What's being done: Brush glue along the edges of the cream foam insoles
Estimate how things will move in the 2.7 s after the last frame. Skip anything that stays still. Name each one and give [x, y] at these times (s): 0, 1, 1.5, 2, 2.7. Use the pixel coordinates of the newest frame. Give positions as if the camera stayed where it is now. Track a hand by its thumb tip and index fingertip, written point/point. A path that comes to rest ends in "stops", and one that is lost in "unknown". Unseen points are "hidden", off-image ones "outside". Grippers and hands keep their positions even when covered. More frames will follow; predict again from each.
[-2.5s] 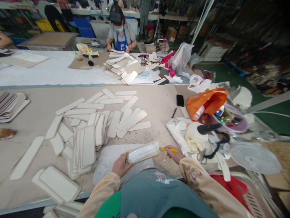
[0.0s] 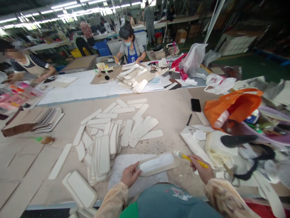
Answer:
yellow-handled glue brush: [192, 160] [193, 156] hidden hidden [179, 162]
narrow cream foam strip: [137, 128] [138, 125] [150, 147] [166, 189] [157, 175]
left hand: [140, 170]/[139, 163] [141, 134]/[141, 137] [143, 149]/[146, 146] [150, 183]/[153, 184] [141, 174]/[137, 172]

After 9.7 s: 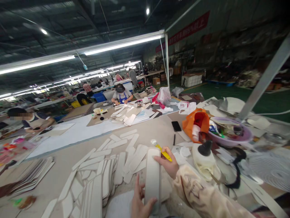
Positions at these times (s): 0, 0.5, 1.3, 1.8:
yellow-handled glue brush: [163, 152] [161, 146] [161, 148] [164, 149]
wide cream foam insole panel: [153, 180] [156, 175] stops
left hand: [153, 196]/[139, 176] [156, 196]/[160, 191] [157, 202]/[160, 195] [147, 192]/[161, 194]
right hand: [156, 157]/[163, 154] [154, 151]/[161, 148] [154, 152]/[161, 149] [156, 151]/[163, 148]

